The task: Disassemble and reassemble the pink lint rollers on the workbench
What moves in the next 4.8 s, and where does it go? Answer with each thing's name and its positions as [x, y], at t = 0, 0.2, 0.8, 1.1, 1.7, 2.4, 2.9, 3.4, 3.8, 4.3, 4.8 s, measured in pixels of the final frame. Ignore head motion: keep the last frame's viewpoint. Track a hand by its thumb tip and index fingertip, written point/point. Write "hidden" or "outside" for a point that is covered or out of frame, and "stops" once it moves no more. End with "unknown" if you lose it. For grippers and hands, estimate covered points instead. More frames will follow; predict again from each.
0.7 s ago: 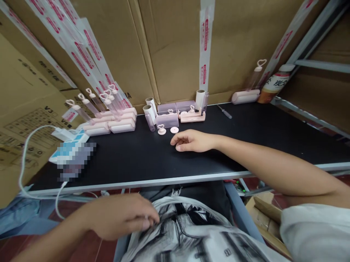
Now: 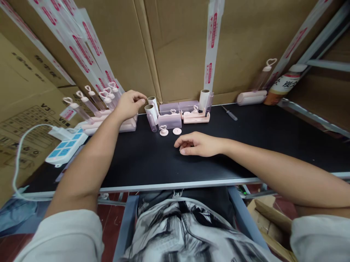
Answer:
translucent purple handle tube: [151, 122] [151, 122] [151, 122] [150, 122] [161, 122] [168, 130] [171, 140] [170, 146] [171, 141] stops
pink heart-loop handle cap: [163, 128] [163, 128] [163, 128] [168, 127] [186, 124] [188, 127] [185, 138] [183, 146] [184, 139] [184, 140] [183, 143]
left hand: [145, 102]/[147, 102] [150, 107]/[147, 108] [157, 120]/[151, 115] [154, 119]/[150, 117] [160, 124]/[152, 119] [166, 133]/[166, 128] [173, 146]/[173, 144] [173, 149]/[171, 147] [174, 146]/[173, 144] [174, 146]/[173, 145] [175, 147]/[169, 152]
right hand: [181, 155]/[176, 150] [181, 155]/[176, 150] [170, 131]/[166, 127] [163, 131]/[161, 127] [185, 127]/[194, 125] [184, 133]/[184, 129] [182, 144]/[181, 144] [183, 147]/[181, 148] [184, 144]/[180, 143] stops

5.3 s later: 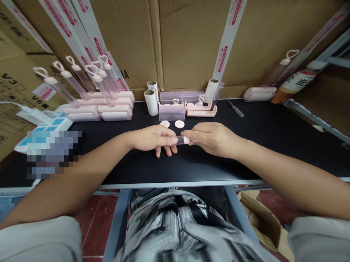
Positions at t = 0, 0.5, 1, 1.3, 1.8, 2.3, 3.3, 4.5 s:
pink heart-loop handle cap: [187, 140] [189, 141] [190, 141] [188, 137] [187, 137] [190, 138] [197, 140] [197, 140]
white adhesive paper roll: [151, 103] [151, 103] [151, 103] [151, 103] [151, 103] [151, 103] [152, 102] [188, 117]
left hand: [183, 142]/[174, 150] [182, 145]/[173, 151] [180, 147]/[171, 149] [178, 145]/[174, 143] [177, 144]/[175, 141] [176, 146]/[174, 139] [149, 106]/[146, 91] [173, 120]/[167, 119]
right hand: [190, 141]/[182, 139] [187, 145]/[183, 143] [187, 145]/[187, 144] [185, 142]/[188, 144] [182, 142]/[191, 149] [188, 140]/[189, 140] [192, 127]/[190, 132] [189, 131]/[186, 116]

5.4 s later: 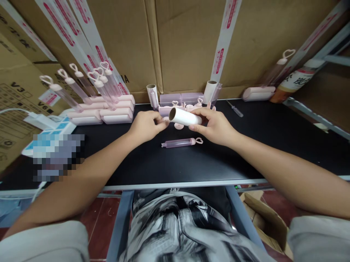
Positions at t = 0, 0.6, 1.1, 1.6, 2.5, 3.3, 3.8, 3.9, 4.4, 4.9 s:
white adhesive paper roll: [185, 118] [184, 119] [185, 118] [185, 118] [167, 106] [167, 108] [169, 108] [172, 110] [177, 111] [177, 112]
pink round roller end cap: [166, 119] [170, 113] [171, 114] [170, 113] [146, 103] [148, 102] [152, 106] [154, 107] [158, 109] [159, 110]
pink round roller end cap: [179, 126] [179, 126] [179, 126] [179, 126] [179, 126] [186, 129] [195, 110] stops
left hand: [168, 121]/[159, 127] [171, 119]/[167, 114] [173, 122]/[170, 115] [167, 113]/[165, 115] [161, 106]/[153, 95] [156, 99]/[155, 100] [160, 101]/[158, 106] [163, 103]/[160, 108] [167, 107]/[165, 111] [168, 105]/[166, 112]
right hand: [190, 127]/[187, 116] [188, 129]/[186, 119] [188, 128]/[187, 118] [189, 127]/[187, 117] [192, 120]/[183, 115] [188, 133]/[185, 131] [197, 117]/[200, 117] [197, 118]/[201, 119] [195, 117]/[197, 118] [204, 116]/[206, 107]

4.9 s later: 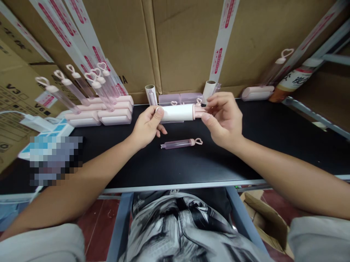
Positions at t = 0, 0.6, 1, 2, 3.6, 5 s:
white adhesive paper roll: [176, 113] [173, 107] [168, 103] [171, 108] [176, 138] [178, 121]
pink round roller end cap: [157, 111] hidden hidden hidden [169, 123] [185, 109]
pink round roller end cap: [194, 112] [189, 104] [183, 98] [188, 106] [183, 155] hidden
pink roller holder frame: [200, 114] [200, 114] [199, 114] [217, 116] [196, 141] [192, 128]
left hand: [167, 106]/[165, 113] [161, 102]/[161, 112] [155, 98]/[159, 107] [157, 99]/[161, 110] [176, 121]/[168, 118] [183, 141]/[181, 101]
right hand: [203, 117]/[206, 108] [210, 110]/[205, 104] [207, 110]/[203, 103] [218, 101]/[216, 100] [190, 125]/[195, 126] [197, 120]/[198, 120]

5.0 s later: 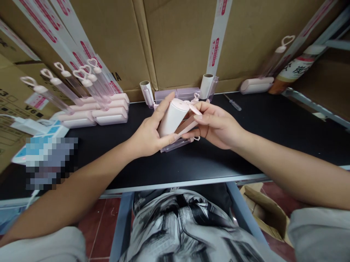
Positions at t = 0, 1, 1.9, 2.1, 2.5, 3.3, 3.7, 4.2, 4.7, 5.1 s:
translucent purple handle tube: [175, 146] [175, 146] [175, 146] [175, 146] [175, 146] [175, 146] [175, 146] [175, 146] [171, 147] [177, 132]
white adhesive paper roll: [173, 119] [175, 127] [176, 129] [176, 129] [177, 130] [175, 126] [174, 124] [175, 122] [154, 113] [144, 111]
pink round roller end cap: [180, 105] hidden [164, 113] [164, 113] [163, 115] hidden hidden hidden hidden hidden
pink round roller end cap: hidden [187, 140] [189, 141] [189, 141] [190, 141] [188, 132] [188, 129] [189, 125] hidden hidden
pink roller holder frame: [188, 125] [189, 123] [190, 128] [190, 127] [191, 128] [194, 131] [192, 129] [193, 127] [165, 113] [156, 112]
left hand: [180, 138]/[175, 97] [183, 152]/[182, 110] [187, 154]/[179, 118] [187, 153]/[179, 117] [189, 154]/[179, 118] [189, 150]/[174, 112] [188, 148]/[171, 110] [185, 139]/[171, 110] [167, 114]/[161, 109] [154, 114]/[157, 111]
right hand: [192, 116]/[194, 116] [184, 149]/[197, 133] [184, 152]/[199, 139] [184, 151]/[199, 139] [184, 150]/[200, 140] [186, 148]/[195, 129] [187, 146]/[194, 126] [188, 143]/[197, 123] [178, 146]/[176, 135] [186, 139]/[185, 134]

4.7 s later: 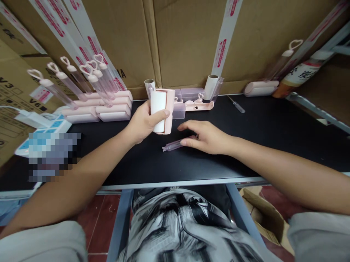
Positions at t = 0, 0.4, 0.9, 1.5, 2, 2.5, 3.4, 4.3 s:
translucent purple handle tube: [174, 146] [181, 130] [184, 124] [182, 126] [181, 127] [181, 127] [183, 129] [183, 148]
white adhesive paper roll: [159, 111] [149, 108] [154, 114] [156, 117] [155, 117] [156, 118] [161, 119] [158, 149]
pink roller holder frame: [170, 111] [161, 110] [166, 116] [167, 118] [168, 119] [169, 120] [173, 119] [170, 148]
translucent purple roller cover: [179, 111] [179, 111] [179, 111] [179, 111] [179, 111] [179, 111] [179, 111] [171, 113]
left hand: [172, 113]/[165, 107] [160, 111]/[162, 108] [165, 119]/[165, 110] [171, 125]/[166, 111] [172, 128]/[166, 112] [173, 129]/[166, 112] [175, 130]/[170, 111] [164, 123]/[165, 110]
right hand: [182, 145]/[179, 134] [190, 138]/[189, 133] [195, 129]/[188, 125] [191, 130]/[181, 124] [190, 132]/[181, 123] [191, 131]/[181, 123] [186, 137]/[180, 127] [187, 158]/[180, 151]

